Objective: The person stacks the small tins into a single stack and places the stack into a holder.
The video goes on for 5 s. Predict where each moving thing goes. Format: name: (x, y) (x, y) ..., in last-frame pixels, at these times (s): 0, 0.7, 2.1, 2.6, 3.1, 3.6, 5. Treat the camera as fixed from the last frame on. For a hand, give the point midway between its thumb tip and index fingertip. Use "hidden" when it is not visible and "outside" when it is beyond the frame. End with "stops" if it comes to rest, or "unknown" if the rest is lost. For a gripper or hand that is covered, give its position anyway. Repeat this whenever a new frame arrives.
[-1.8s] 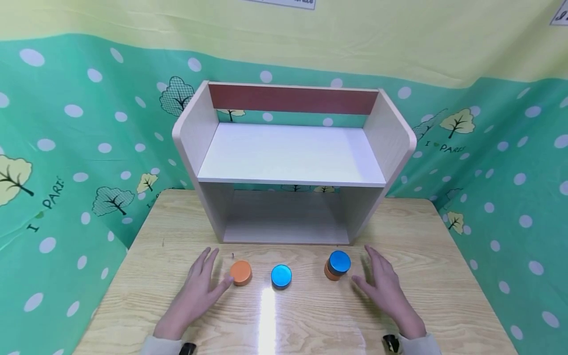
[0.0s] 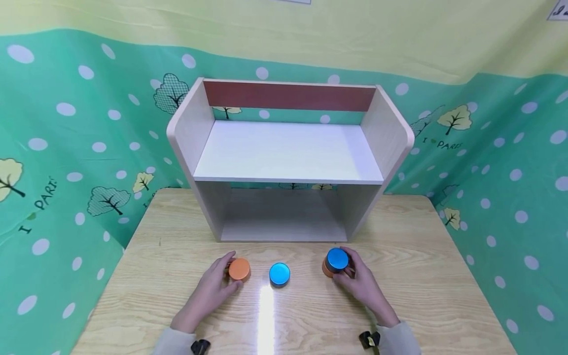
small orange tin: (240, 269) (241, 268) (274, 255) (293, 253) (309, 251) (327, 253) (341, 256)
left hand: (232, 269) (235, 268) (270, 255) (289, 252) (306, 249) (324, 250) (341, 254)

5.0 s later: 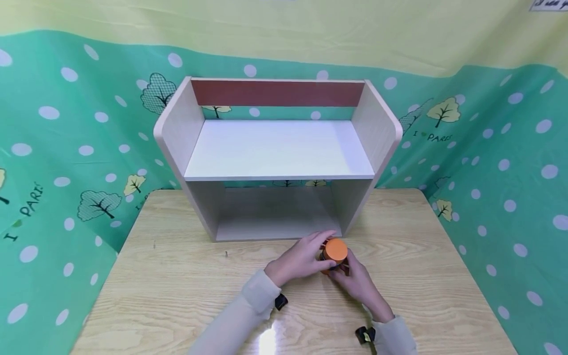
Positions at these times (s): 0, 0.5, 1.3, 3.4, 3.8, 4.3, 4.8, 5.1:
small blue tin: (276, 279) (276, 279) (276, 279) (275, 272) (275, 272) (276, 271) (280, 268) (281, 267)
left hand: (335, 249) (318, 248) (286, 253) (270, 271) (270, 271) (272, 268) (275, 266) (276, 264)

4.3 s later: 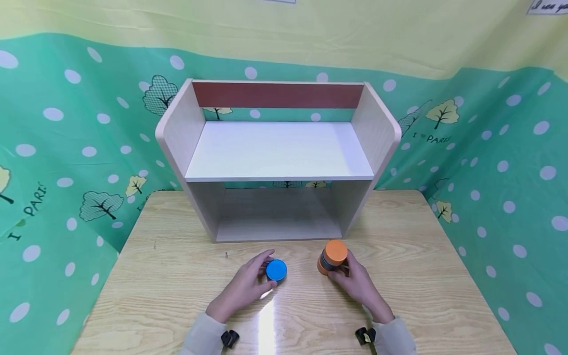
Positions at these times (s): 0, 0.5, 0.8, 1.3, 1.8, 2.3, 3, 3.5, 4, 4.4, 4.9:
small blue tin: (276, 270) (280, 268) (280, 266) (283, 261) (288, 254) (295, 246) (309, 241) (318, 239) (330, 238) (334, 240) (337, 242)
left hand: (272, 269) (275, 266) (276, 264) (278, 259) (283, 252) (291, 245) (305, 238) (315, 236) (328, 235) (332, 236) (337, 238)

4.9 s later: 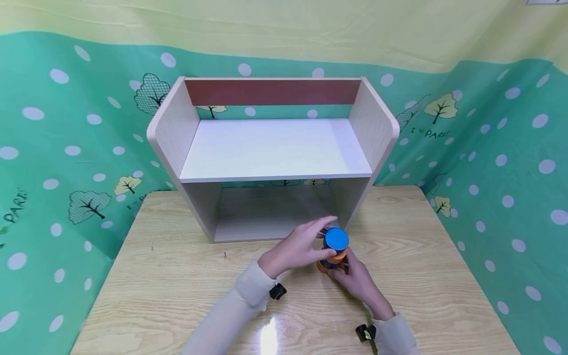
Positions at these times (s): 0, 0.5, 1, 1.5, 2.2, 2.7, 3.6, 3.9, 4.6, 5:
left hand: (335, 237) (338, 238) (337, 240) (328, 242) (318, 251) (318, 255) (322, 257) stops

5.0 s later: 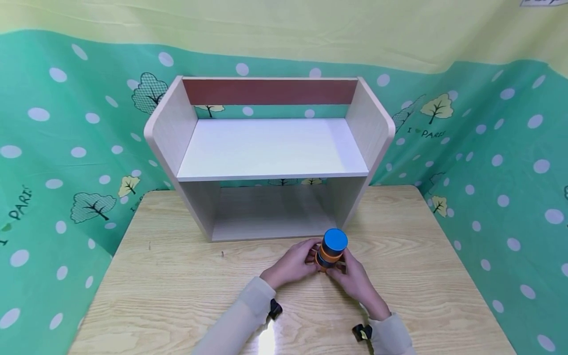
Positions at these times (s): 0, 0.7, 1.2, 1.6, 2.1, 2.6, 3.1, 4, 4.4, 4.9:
small orange tin: (331, 255) (326, 255) (313, 255) (302, 255) (289, 258) (287, 254) (287, 249) (285, 241) (285, 236) (284, 227)
small blue tin: (335, 243) (330, 242) (316, 242) (304, 242) (290, 244) (287, 240) (288, 234) (286, 223) (285, 217) (284, 207)
small blue tin: (327, 261) (322, 261) (310, 262) (299, 262) (287, 266) (284, 263) (284, 259) (284, 253) (283, 248) (283, 240)
small orange tin: (322, 268) (318, 269) (306, 270) (296, 270) (285, 274) (282, 271) (282, 267) (283, 263) (282, 259) (282, 251)
left hand: (321, 255) (317, 256) (305, 257) (292, 258) (281, 261) (276, 258) (276, 254) (275, 248) (274, 244) (272, 236)
right hand: (327, 261) (322, 261) (310, 261) (298, 262) (286, 265) (283, 261) (284, 257) (285, 251) (286, 246) (286, 239)

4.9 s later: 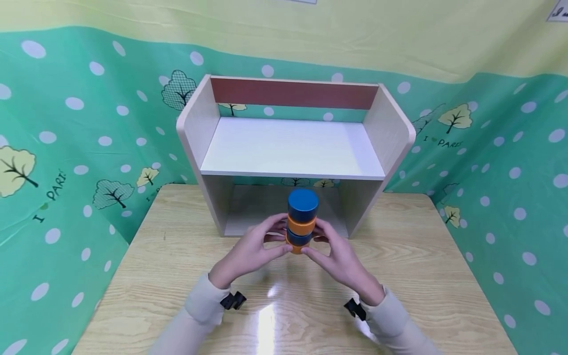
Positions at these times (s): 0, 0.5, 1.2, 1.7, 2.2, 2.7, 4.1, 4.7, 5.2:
small orange tin: (301, 225) (303, 215) (305, 195) (308, 175) (307, 153) (304, 136) (303, 125) (302, 119) (301, 111)
small blue tin: (303, 205) (305, 194) (308, 169) (312, 147) (309, 124) (307, 108) (306, 100) (305, 94) (303, 87)
small blue tin: (299, 238) (301, 230) (303, 211) (305, 193) (303, 173) (300, 156) (299, 144) (299, 138) (298, 129)
small orange tin: (297, 248) (299, 241) (300, 224) (302, 208) (300, 189) (298, 173) (297, 160) (296, 154) (296, 145)
left hand: (289, 233) (290, 226) (290, 207) (292, 190) (289, 170) (286, 154) (282, 144) stops
right hand: (302, 236) (304, 229) (308, 209) (310, 192) (308, 173) (304, 157) (305, 145) (310, 142) (309, 141)

